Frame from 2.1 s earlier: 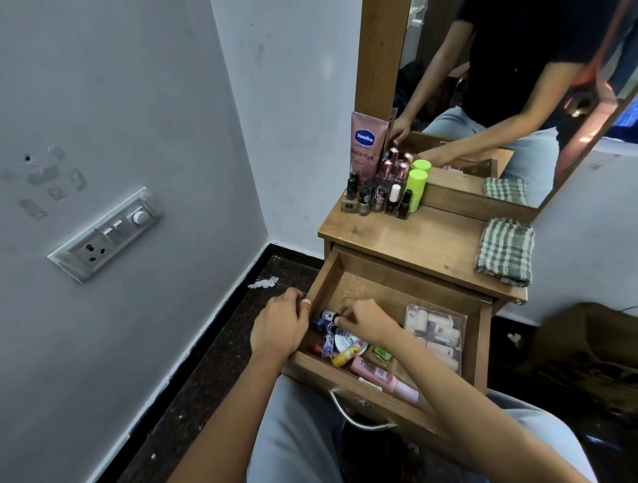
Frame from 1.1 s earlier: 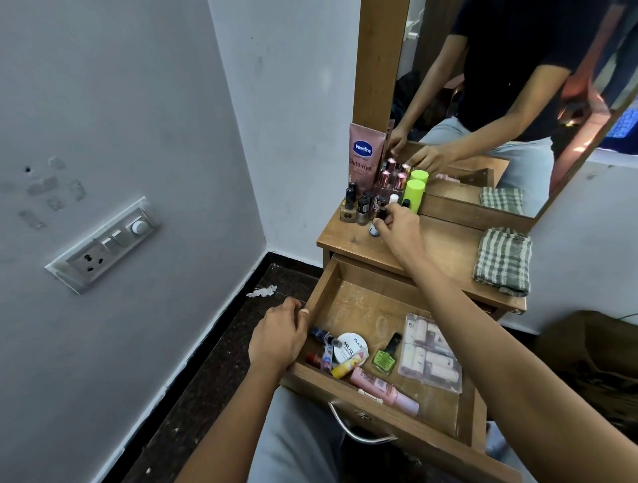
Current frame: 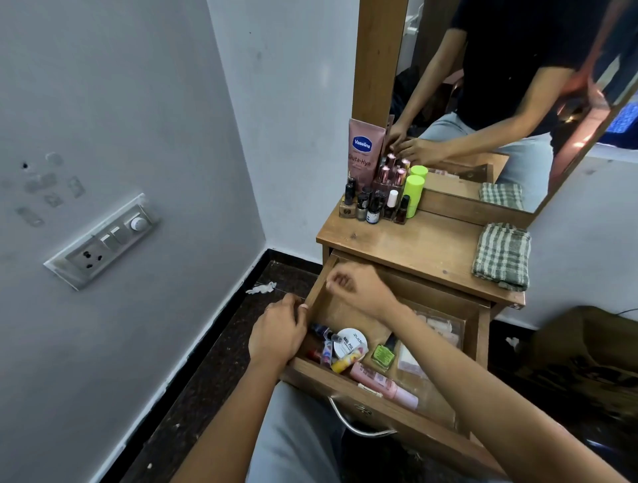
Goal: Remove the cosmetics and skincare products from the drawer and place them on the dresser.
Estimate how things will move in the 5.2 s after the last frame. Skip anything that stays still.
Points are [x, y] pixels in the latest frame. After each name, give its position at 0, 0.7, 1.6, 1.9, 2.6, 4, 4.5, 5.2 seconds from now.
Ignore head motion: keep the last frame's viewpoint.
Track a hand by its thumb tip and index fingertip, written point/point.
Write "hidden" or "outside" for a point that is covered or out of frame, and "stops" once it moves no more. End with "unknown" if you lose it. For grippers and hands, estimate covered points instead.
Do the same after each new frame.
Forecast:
dark blue lip balm tube: [322, 331] [316, 314] [386, 213] stops
light blue and pink lip balm tube: [327, 352] [327, 352] [327, 352] [327, 352] [327, 352] [397, 210] stops
yellow lip balm tube: [346, 361] [346, 361] [346, 361] [346, 361] [346, 361] [346, 361] [346, 361] [348, 327]
right hand: [329, 282]/[328, 281] [319, 326]/[317, 315] [387, 221]/[390, 215] [385, 222]/[389, 215] [351, 272]/[350, 270] [394, 224]/[398, 217] [402, 226]/[405, 218] [354, 321]/[347, 316]

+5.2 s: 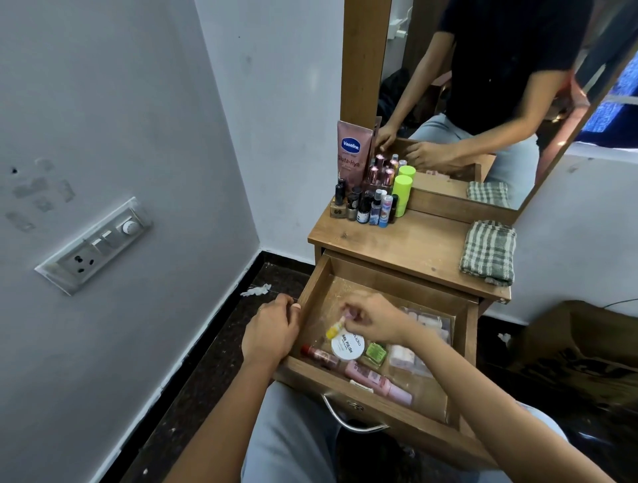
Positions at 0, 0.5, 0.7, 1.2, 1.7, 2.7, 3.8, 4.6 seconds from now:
yellow lip balm tube: [339, 325] [391, 220] [390, 223] [338, 211] stops
red lip balm tube: [320, 356] [320, 356] [320, 356] [320, 356] [320, 356] [312, 324] [347, 210] [345, 210]
right hand: [345, 319]/[338, 314] [388, 231]/[390, 222] [384, 235]/[388, 232] [335, 221]/[338, 219] [334, 218]/[342, 213] [322, 336]/[321, 329] [343, 224]/[349, 218] [324, 279]/[322, 279]

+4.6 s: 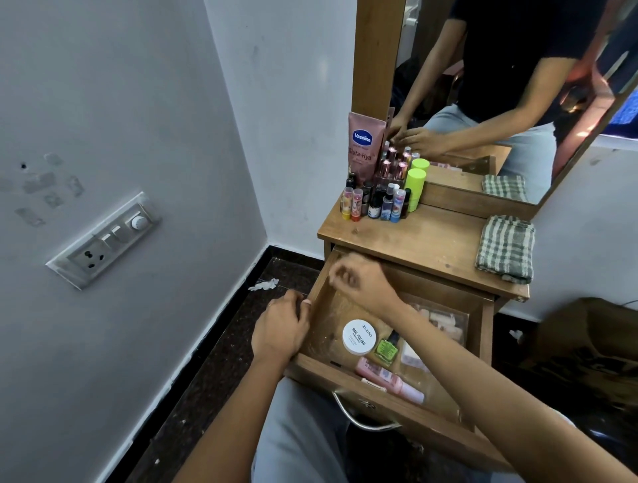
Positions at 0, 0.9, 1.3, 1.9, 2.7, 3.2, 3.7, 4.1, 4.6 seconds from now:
dark brown lip balm tube: [342, 367] [345, 318] [368, 315] [369, 214] [364, 207] stops
green nail polish bottle: [388, 348] [388, 348] [388, 348] [388, 348] [388, 348] [388, 348] [387, 357] [382, 353] [379, 214]
right hand: [334, 276]/[332, 275] [345, 332]/[336, 317] [375, 324]/[368, 313] [366, 223]/[368, 216] [363, 217]/[368, 211] [385, 305]/[385, 291] [385, 345]/[388, 330] [383, 353]/[370, 347] [369, 207]/[394, 202]

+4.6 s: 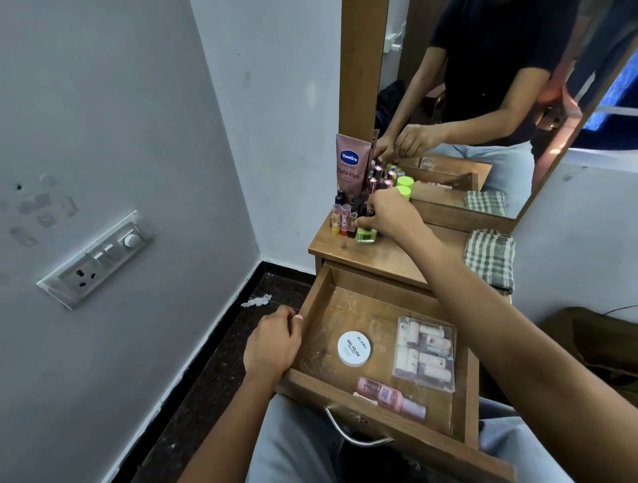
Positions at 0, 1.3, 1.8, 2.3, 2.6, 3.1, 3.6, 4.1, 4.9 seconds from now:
pink bottle with pale cap: [390, 397] [390, 397] [368, 366] [356, 270] [336, 222] [331, 221] stops
right hand: [358, 223]/[381, 219] [379, 376]/[377, 361] [364, 355]/[371, 360] [367, 282]/[360, 260] [343, 220]/[334, 204] [337, 203]/[322, 198] [317, 198]/[334, 186] [330, 205]/[317, 196] [327, 198]/[327, 188]

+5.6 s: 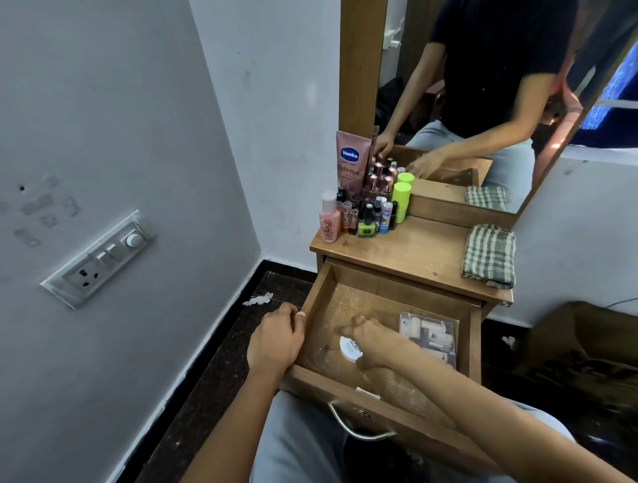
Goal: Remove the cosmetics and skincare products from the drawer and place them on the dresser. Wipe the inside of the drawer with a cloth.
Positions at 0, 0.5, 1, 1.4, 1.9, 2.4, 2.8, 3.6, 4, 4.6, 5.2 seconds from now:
round white tub: [351, 348] [353, 262] [351, 245] stops
clear plastic box of press-on nails: [429, 340] [429, 340] [429, 340] [429, 340] [428, 351] [429, 352] [428, 276] [430, 240] [429, 234] stops
green checked cloth: [489, 256] [489, 256] [489, 256] [489, 256] [489, 256] [489, 256] [489, 256] [489, 256] [489, 256] [495, 250] [458, 286]
left hand: [298, 308]/[295, 307] [298, 309]/[295, 309] [299, 309]/[298, 312] [299, 308]/[297, 310] [298, 310]/[294, 311] [298, 312]/[295, 312] [299, 311]/[298, 314] [298, 310]/[296, 311] [301, 313]/[298, 313] [317, 314]/[307, 302] [309, 311]/[304, 304]
right hand: [364, 361]/[338, 328] [345, 282]/[354, 242] [348, 256]/[360, 232] [356, 266]/[364, 244] [426, 383]/[418, 314] [409, 384]/[408, 307] [406, 305]/[414, 232] [424, 259]/[413, 232] [427, 257]/[413, 228] [476, 257]/[489, 261] [461, 291]/[463, 269]

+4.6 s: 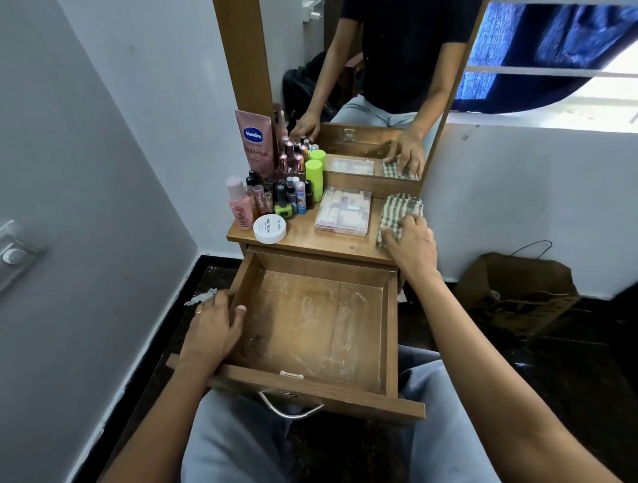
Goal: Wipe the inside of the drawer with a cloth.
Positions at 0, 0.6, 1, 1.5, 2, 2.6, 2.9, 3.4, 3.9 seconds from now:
green checked cloth: [400, 217] [361, 257] [350, 303] [363, 299] [363, 300] [361, 300] [361, 297] [351, 302] [330, 297]
right hand: [387, 226]/[400, 228] [369, 261]/[368, 240] [354, 315]/[350, 293] [352, 324]/[360, 305] [347, 330]/[366, 296] [346, 331]/[363, 293] [339, 322]/[361, 285] [344, 327]/[356, 291] [323, 323]/[335, 285]

